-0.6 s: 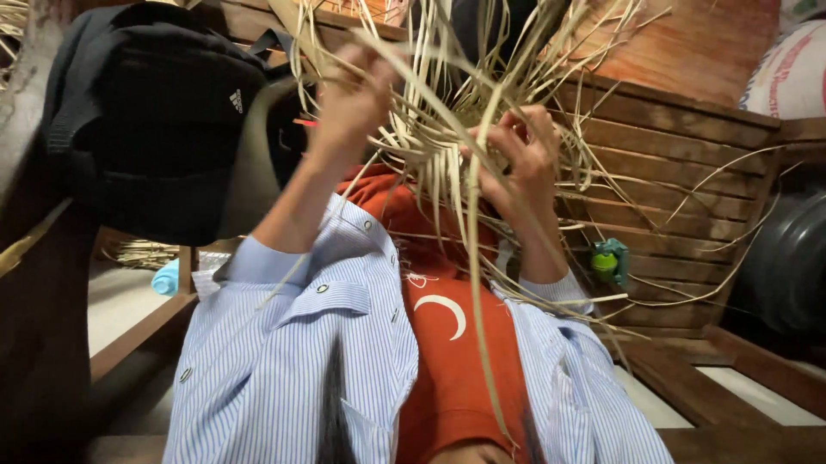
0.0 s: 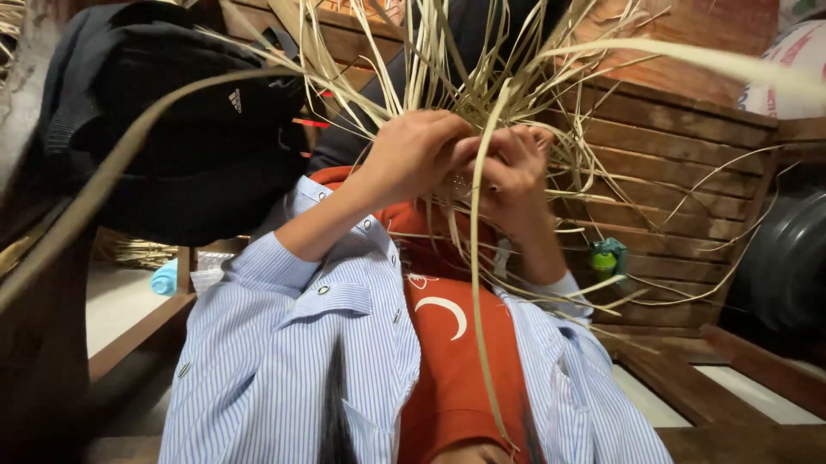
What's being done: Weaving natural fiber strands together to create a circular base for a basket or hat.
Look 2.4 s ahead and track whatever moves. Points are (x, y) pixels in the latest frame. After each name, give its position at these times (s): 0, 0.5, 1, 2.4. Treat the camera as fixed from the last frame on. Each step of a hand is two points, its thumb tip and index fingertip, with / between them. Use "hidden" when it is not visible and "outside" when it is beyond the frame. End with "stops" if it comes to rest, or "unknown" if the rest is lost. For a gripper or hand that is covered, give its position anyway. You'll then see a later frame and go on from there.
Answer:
left hand: (475, 145)/(464, 139) (479, 160)/(482, 155) (478, 155)/(479, 154) (470, 151)/(476, 140)
right hand: (459, 161)/(465, 175) (640, 67)/(687, 40) (480, 172)/(485, 162) (569, 89)/(570, 50)

